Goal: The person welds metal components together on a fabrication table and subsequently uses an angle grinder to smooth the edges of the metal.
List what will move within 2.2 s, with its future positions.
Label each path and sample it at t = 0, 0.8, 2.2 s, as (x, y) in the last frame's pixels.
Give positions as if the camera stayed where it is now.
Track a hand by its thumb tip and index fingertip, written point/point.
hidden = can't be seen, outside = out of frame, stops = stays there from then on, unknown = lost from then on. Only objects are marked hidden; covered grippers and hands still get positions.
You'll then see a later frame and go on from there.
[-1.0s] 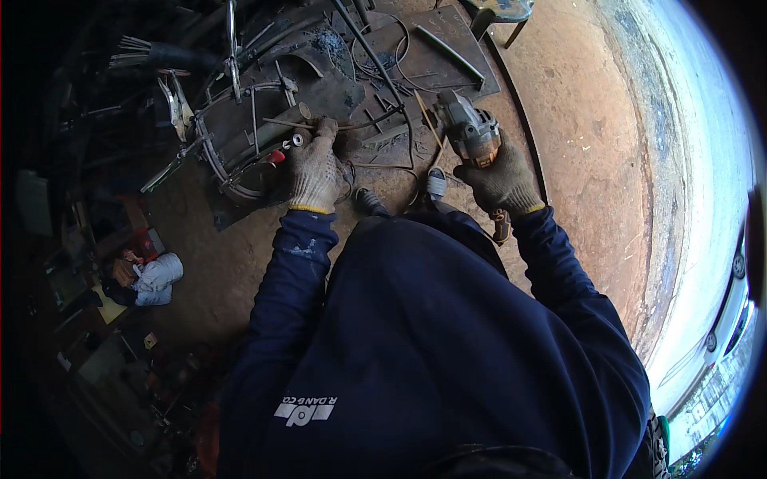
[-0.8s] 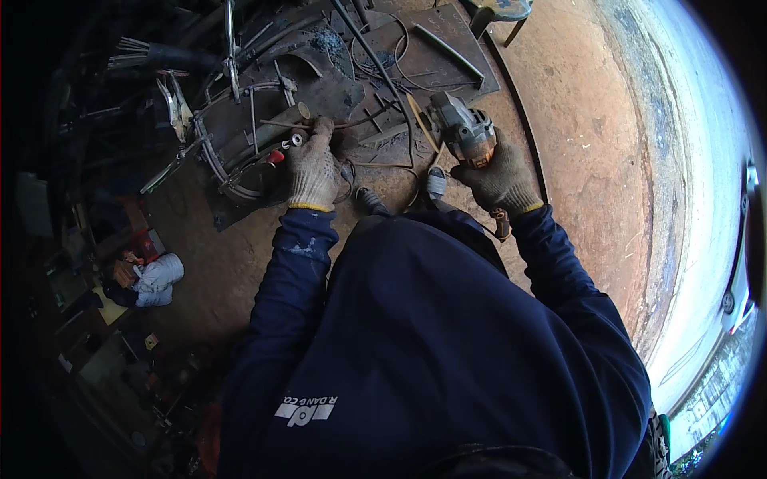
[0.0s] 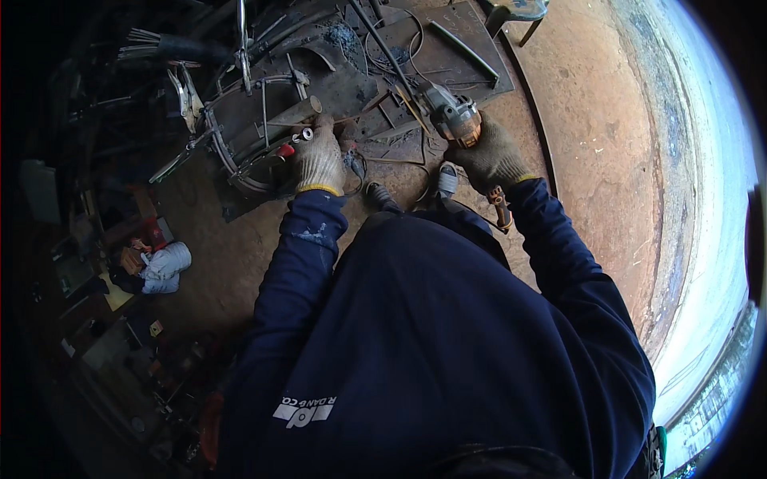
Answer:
orange and silver angle grinder: (458, 121) (456, 119) (502, 139)
thin curved metal rod: (338, 121) (339, 122) (358, 138)
left hand: (327, 113)/(324, 109) (328, 116)/(325, 111) (349, 128)/(356, 126)
right hand: (451, 155)/(460, 123) (449, 156)/(457, 118) (483, 164)/(496, 145)

